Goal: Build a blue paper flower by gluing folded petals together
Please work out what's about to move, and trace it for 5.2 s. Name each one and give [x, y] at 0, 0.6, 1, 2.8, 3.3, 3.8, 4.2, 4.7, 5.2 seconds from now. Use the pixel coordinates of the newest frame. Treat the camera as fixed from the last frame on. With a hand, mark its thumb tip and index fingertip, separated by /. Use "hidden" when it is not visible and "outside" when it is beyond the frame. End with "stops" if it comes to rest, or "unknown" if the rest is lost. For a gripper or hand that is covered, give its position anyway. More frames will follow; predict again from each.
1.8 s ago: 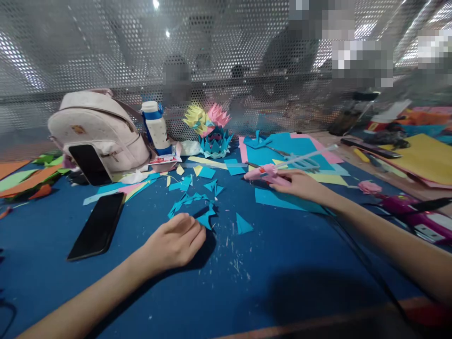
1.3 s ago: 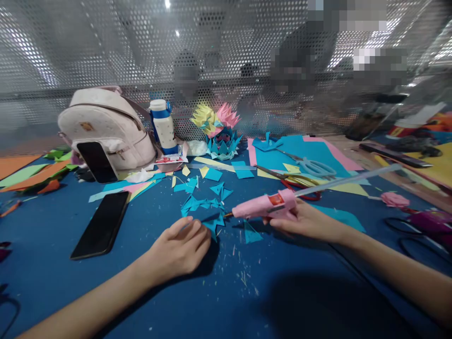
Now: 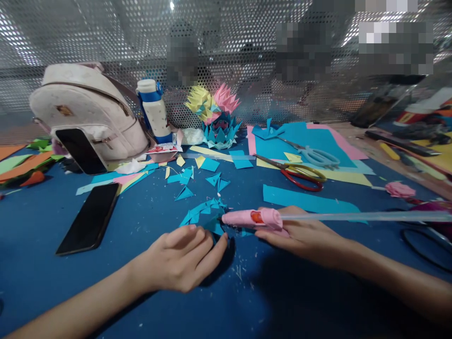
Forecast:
pink hot glue gun: [256, 219] [255, 223] [257, 224] [279, 198] [301, 170] [303, 178] stops
ring of blue paper petals: [206, 218] [205, 216] [206, 216] [204, 213] [198, 211] [201, 210] stops
left hand: [213, 251]/[225, 238] [212, 252]/[225, 238] [212, 252]/[226, 238] [207, 243]/[219, 235] [202, 230]/[208, 230] [201, 229]/[206, 230] [201, 233]/[207, 232] stops
right hand: [255, 229]/[266, 241] [255, 230]/[269, 233] [258, 231]/[273, 233] [273, 216]/[291, 221] [297, 178]/[304, 185] unknown

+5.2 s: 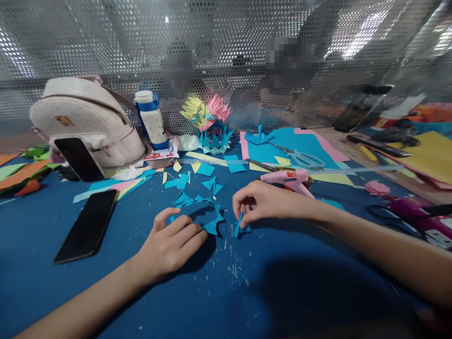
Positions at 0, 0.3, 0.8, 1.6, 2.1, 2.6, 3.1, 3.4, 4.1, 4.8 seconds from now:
ring of blue paper petals: [200, 212] [200, 213] [201, 214] [200, 214] [207, 219] [213, 230] [215, 229] [212, 223] [216, 228] [216, 229]
folded blue paper petal: [241, 226] [238, 228] [228, 228] [222, 223] [221, 230] [221, 238] [218, 239] [220, 234] hidden hidden
left hand: [201, 233]/[206, 234] [201, 234]/[206, 234] [201, 233]/[206, 234] [202, 236]/[207, 237] [204, 235]/[211, 237] [212, 239]/[209, 232] [212, 241]/[207, 241] [206, 234]/[209, 241] [210, 243]/[213, 248] [204, 233]/[209, 241]
right hand: [238, 228]/[238, 222] [234, 231]/[235, 226] [229, 221]/[234, 228] [227, 216]/[223, 221] [226, 222]/[232, 227] [228, 235]/[227, 236] [220, 238]/[217, 236] [225, 226]/[225, 231] [233, 234]/[232, 239] [230, 236]/[230, 240]

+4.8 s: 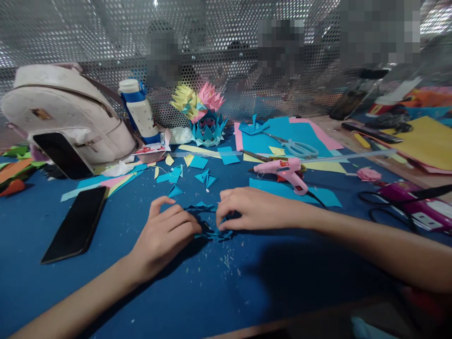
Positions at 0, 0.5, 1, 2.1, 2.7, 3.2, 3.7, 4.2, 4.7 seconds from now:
left hand: [194, 226]/[200, 233] [189, 221]/[193, 226] [207, 244]/[206, 231] [200, 234]/[202, 238] [209, 237]/[205, 238] [208, 235]/[212, 235] [203, 228]/[205, 239] stops
right hand: [221, 228]/[222, 232] [221, 218]/[220, 220] [221, 223]/[220, 227] [216, 223]/[216, 227] [216, 226]/[214, 230] [213, 228]/[210, 228] [216, 225]/[216, 229] [217, 219]/[211, 224] [218, 225]/[215, 228]

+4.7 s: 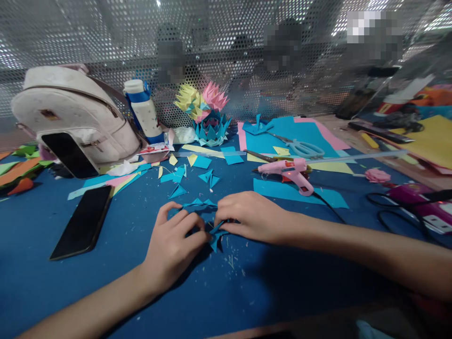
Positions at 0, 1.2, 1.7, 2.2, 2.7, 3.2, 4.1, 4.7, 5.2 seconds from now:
ring of blue paper petals: [206, 219] [204, 220] [204, 220] [202, 220] [201, 215] [201, 218] [200, 209] [203, 210] [211, 213]
folded blue paper petal: [216, 227] [216, 229] [216, 228] [213, 229] [209, 216] [210, 218] hidden hidden hidden
left hand: [207, 228]/[209, 239] [207, 230]/[209, 235] [206, 229]/[209, 235] [204, 227]/[207, 234] [199, 218]/[197, 223] [200, 218]/[197, 226] [196, 212]/[195, 206] [200, 236]/[198, 232] [195, 243]/[206, 241]
right hand: [222, 226]/[220, 229] [221, 226]/[220, 232] [221, 225]/[219, 230] [218, 233]/[215, 230] [213, 218]/[214, 214] [208, 218]/[214, 218] [215, 215]/[216, 218] [228, 207]/[218, 210] [222, 198]/[222, 192]

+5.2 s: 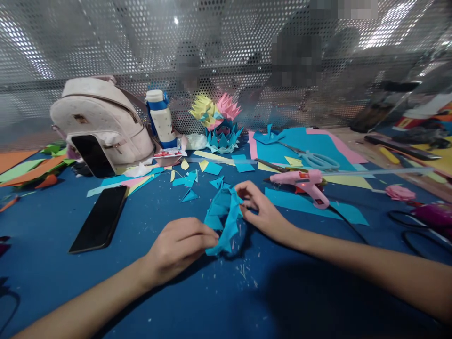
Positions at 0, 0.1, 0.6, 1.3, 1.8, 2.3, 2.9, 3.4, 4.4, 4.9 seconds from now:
ring of blue paper petals: [225, 219] [229, 231] [230, 238] [233, 245] [237, 252] [238, 251] [243, 253] [242, 251] [245, 251] [246, 259]
left hand: [210, 248]/[221, 248] [212, 255]/[225, 254] [214, 246]/[227, 241] [220, 253]/[232, 251] [225, 259]/[231, 256] [226, 259]/[231, 255] [223, 256]/[228, 246] [222, 257]/[228, 245] [224, 257]/[228, 246] [224, 261]/[230, 251]
right hand: [235, 205]/[236, 200] [230, 209]/[233, 206] [229, 213]/[238, 217] [230, 218]/[239, 220] [225, 218]/[228, 213] [226, 214]/[231, 212] [226, 220]/[230, 217] [226, 221]/[231, 218] [230, 226]/[234, 221] [227, 226]/[228, 219]

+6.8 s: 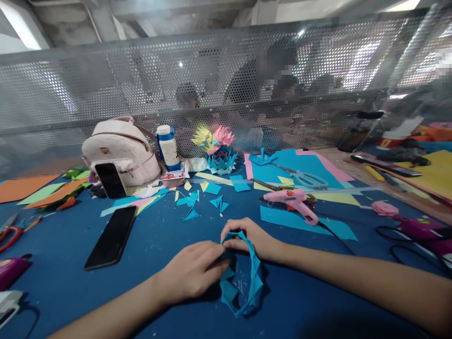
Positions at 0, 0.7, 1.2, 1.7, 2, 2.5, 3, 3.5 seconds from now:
ring of blue paper petals: [241, 272] [239, 267] [239, 265] [239, 265] stops
right hand: [222, 245]/[221, 244] [222, 240]/[221, 240] [221, 238]/[222, 238] [222, 238]/[224, 238] [222, 237]/[224, 236] stops

